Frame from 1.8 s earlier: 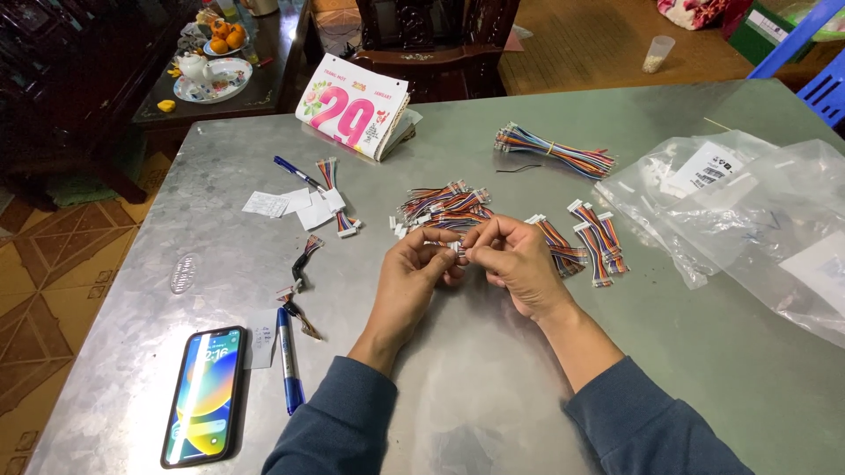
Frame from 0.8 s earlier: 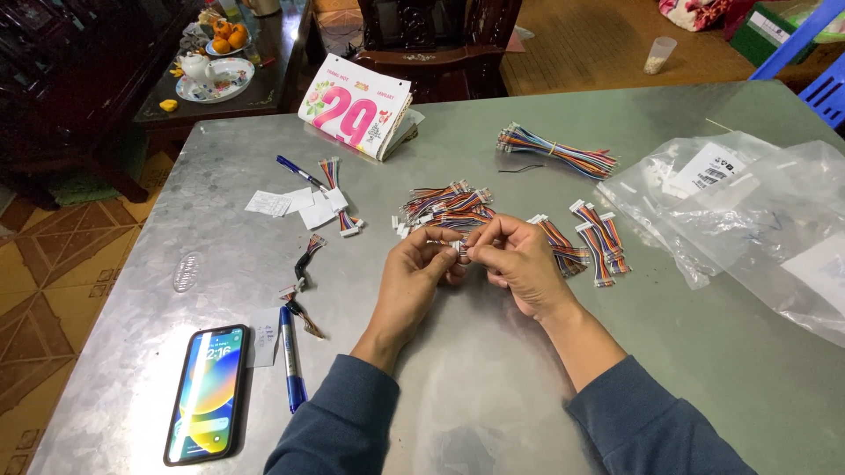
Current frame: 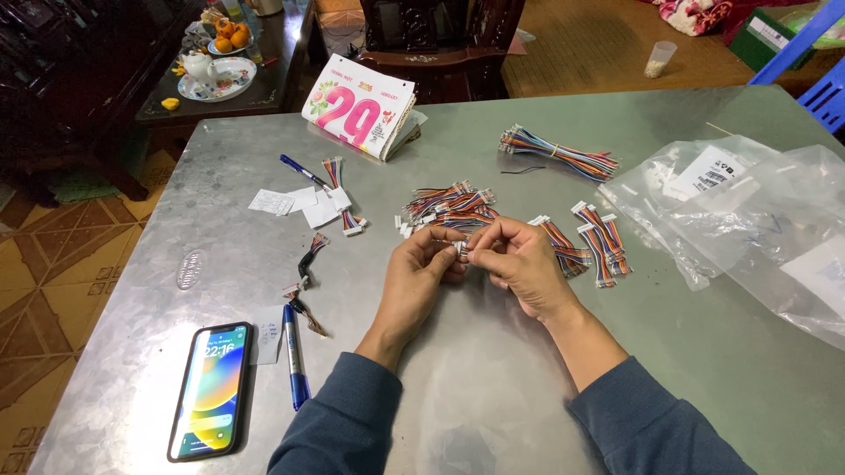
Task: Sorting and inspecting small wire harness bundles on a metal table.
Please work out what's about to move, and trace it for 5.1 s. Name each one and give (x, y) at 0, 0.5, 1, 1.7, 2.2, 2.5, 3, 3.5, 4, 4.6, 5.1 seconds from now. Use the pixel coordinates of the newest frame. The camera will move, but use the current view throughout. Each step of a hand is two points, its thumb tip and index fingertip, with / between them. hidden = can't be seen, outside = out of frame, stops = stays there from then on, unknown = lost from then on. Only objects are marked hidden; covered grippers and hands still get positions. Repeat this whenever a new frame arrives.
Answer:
multicolored wire harness with white connectors: (466, 248) (465, 241) (501, 227) hidden hidden hidden hidden hidden hidden hidden hidden
multicolored wire harness with white connectors: hidden hidden (455, 236) (477, 226) (469, 227) (499, 228) (501, 227) (497, 230) (491, 230) (486, 233) (479, 232)
left hand: (454, 250)/(462, 237) (461, 251)/(461, 230) (426, 258)/(444, 247) (452, 255)/(455, 246) (454, 246)/(457, 249) (471, 264)/(467, 249) (460, 272)/(459, 265) (452, 247)/(452, 240) (444, 239)/(452, 223) stops
right hand: (467, 260)/(476, 255) (475, 248)/(484, 239) (494, 237)/(494, 216) (482, 244)/(485, 240) (465, 247)/(470, 243) (490, 217)/(488, 221) (488, 230)/(492, 230) (478, 243)/(483, 239) (469, 244)/(473, 240) (464, 251)/(469, 244) (468, 240)/(468, 246)

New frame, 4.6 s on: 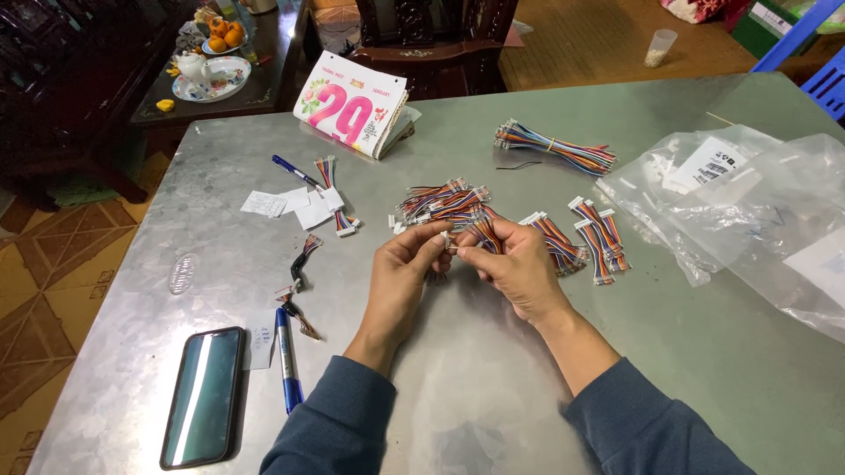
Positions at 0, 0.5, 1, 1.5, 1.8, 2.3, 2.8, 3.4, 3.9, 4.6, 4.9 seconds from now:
right hand: (455, 251)/(461, 243) (460, 239)/(461, 245) (456, 246)/(463, 243) (464, 249)/(469, 245) (461, 251)/(467, 246) (461, 253)/(465, 248) (459, 248)/(468, 241) (463, 251)/(475, 246) (461, 251)/(471, 246) (464, 252)/(477, 249) (463, 254)/(476, 251)

